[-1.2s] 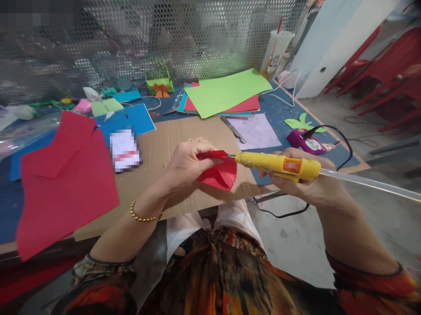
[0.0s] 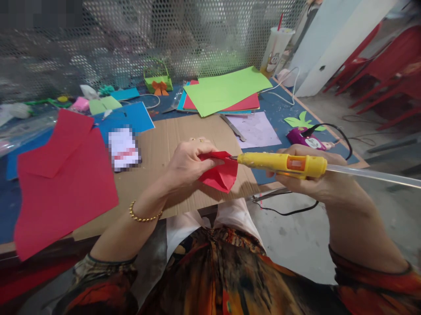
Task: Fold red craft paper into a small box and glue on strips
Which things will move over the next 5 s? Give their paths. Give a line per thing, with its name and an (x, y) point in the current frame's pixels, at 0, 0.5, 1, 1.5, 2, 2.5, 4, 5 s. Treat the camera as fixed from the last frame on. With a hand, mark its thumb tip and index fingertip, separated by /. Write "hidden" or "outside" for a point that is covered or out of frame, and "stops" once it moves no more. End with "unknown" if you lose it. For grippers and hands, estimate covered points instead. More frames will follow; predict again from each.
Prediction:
folded red paper box: (220, 172) (220, 173) (217, 171) (216, 170) (216, 174) (216, 178) (227, 161) (222, 189)
yellow hot glue gun: (285, 164) (285, 166) (270, 148) (263, 138) (267, 141) stops
left hand: (222, 158)/(228, 164) (225, 158)/(227, 168) (222, 158)/(223, 166) (224, 158)/(221, 161) (228, 162)/(223, 167) (227, 165)/(222, 169) (201, 105)/(222, 134) (230, 182)/(226, 179)

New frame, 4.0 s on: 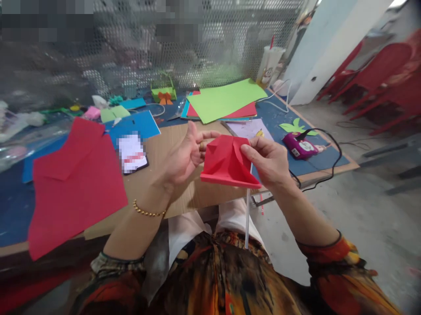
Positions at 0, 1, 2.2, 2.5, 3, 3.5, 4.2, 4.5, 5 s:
folded red paper box: (229, 162) (226, 187) (212, 200) (212, 198) (212, 202) (211, 206) (228, 197) (226, 197) (222, 198)
left hand: (207, 113)/(224, 138) (232, 181)/(228, 178) (224, 179)/(218, 185) (219, 176)/(217, 186) (222, 187)/(215, 195) (222, 187)/(215, 194) (225, 182)/(229, 179) (225, 177)/(221, 183) (223, 176)/(218, 184)
right hand: (239, 145)/(246, 152) (241, 180)/(247, 185) (231, 190)/(233, 188) (238, 179)/(234, 177) (234, 174)/(228, 179) (230, 179)/(227, 182) (227, 170)/(240, 181) (234, 191)/(234, 189) (226, 188)/(236, 190)

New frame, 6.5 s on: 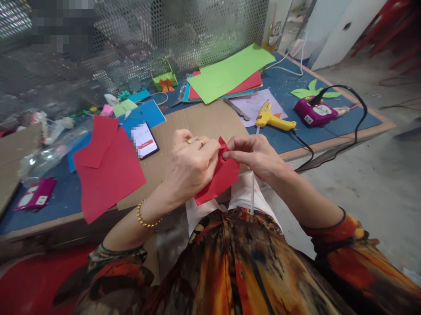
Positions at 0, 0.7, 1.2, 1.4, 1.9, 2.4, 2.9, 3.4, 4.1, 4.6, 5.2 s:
folded red paper box: (220, 171) (212, 173) (217, 177) (217, 178) (216, 181) (219, 186) (221, 190) (221, 191) (222, 185) (225, 187) (229, 191)
left hand: (220, 147)/(219, 154) (206, 146)/(210, 149) (211, 152)/(216, 154) (211, 151)/(214, 157) (209, 156)/(215, 159) (213, 166)/(222, 156) (220, 172)/(222, 166) (222, 169)/(224, 174) (219, 167)/(215, 178) (220, 166)/(217, 179) (227, 169)/(232, 169)
right hand: (224, 156)/(229, 158) (222, 159)/(227, 160) (221, 154)/(222, 152) (220, 155)/(222, 150) (221, 156)/(223, 153) (226, 159)/(224, 160) (229, 163)/(226, 169) (230, 170)/(232, 182) (228, 157)/(229, 157) (232, 171)/(227, 174) (240, 185)/(226, 180)

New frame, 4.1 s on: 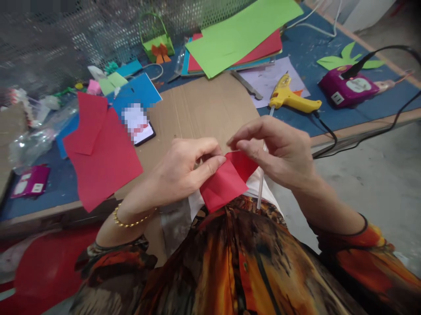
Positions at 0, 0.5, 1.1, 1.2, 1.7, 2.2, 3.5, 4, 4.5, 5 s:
folded red paper box: (228, 179) (231, 182) (235, 186) (234, 186) (233, 195) (235, 195) (235, 182) (236, 184) (232, 186) (233, 190)
left hand: (224, 158)/(219, 170) (227, 157)/(221, 173) (234, 161)/(240, 160) (235, 162)/(240, 162) (246, 155)/(234, 164) (247, 162)/(239, 160) (236, 157)/(230, 162) (236, 162)/(237, 162) (232, 166)/(234, 165) (245, 172)/(229, 170)
right hand: (237, 146)/(236, 145) (241, 164)/(234, 167) (249, 180)/(233, 173) (248, 179)/(232, 172) (245, 181)/(230, 182) (246, 186)/(229, 183) (240, 181)/(231, 178) (240, 176)/(232, 175) (238, 174)/(231, 171) (238, 179)/(231, 176)

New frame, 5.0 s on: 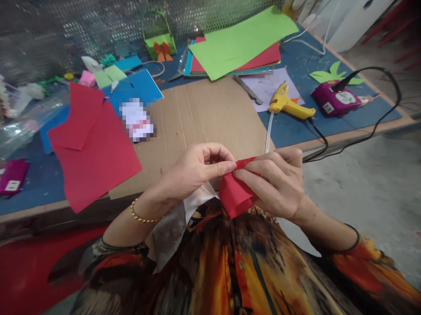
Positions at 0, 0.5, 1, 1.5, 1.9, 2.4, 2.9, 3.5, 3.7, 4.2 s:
folded red paper box: (239, 187) (237, 188) (239, 187) (238, 189) (231, 187) (228, 185) (240, 181) (244, 181) (241, 183) (237, 185)
left hand: (253, 169)/(235, 169) (245, 167)/(239, 168) (237, 173)/(239, 171) (243, 179)/(244, 166) (230, 173)/(240, 163) (231, 173)/(236, 171) (241, 174)/(246, 173) (248, 169)/(254, 169) stops
right hand: (244, 177)/(236, 174) (242, 172)/(240, 174) (239, 172)/(237, 174) (246, 165)/(238, 170) (242, 162)/(232, 169) (238, 168)/(230, 166) (247, 173)/(242, 171) (247, 168)/(249, 169) (258, 165)/(246, 168) (250, 164)/(245, 169)

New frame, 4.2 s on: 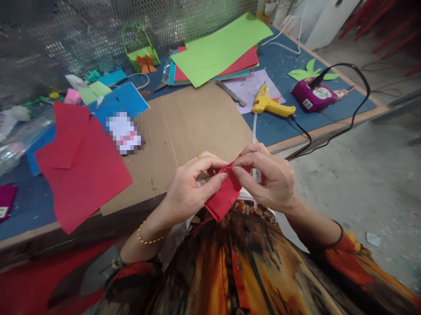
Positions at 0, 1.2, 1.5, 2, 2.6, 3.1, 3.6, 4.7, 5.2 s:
folded red paper box: (225, 190) (222, 191) (221, 191) (220, 189) (214, 182) (211, 177) (204, 162) (193, 124) (194, 129)
yellow hot glue gun: (268, 103) (268, 103) (268, 103) (268, 103) (268, 103) (268, 103) (268, 103) (262, 105) (277, 92)
left hand: (232, 173)/(236, 173) (227, 174)/(235, 174) (224, 173)/(234, 174) (220, 169)/(230, 171) (209, 158)/(216, 159) (213, 150)/(208, 157) (217, 135)/(207, 140) (209, 110)/(207, 112) (206, 111)/(207, 117)
right hand: (236, 168)/(231, 173) (227, 177)/(226, 178) (225, 176)/(226, 180) (228, 169)/(228, 174) (213, 155)/(216, 161) (211, 148)/(216, 156) (216, 105)/(224, 130) (277, 111)/(276, 115) (276, 105)/(278, 86)

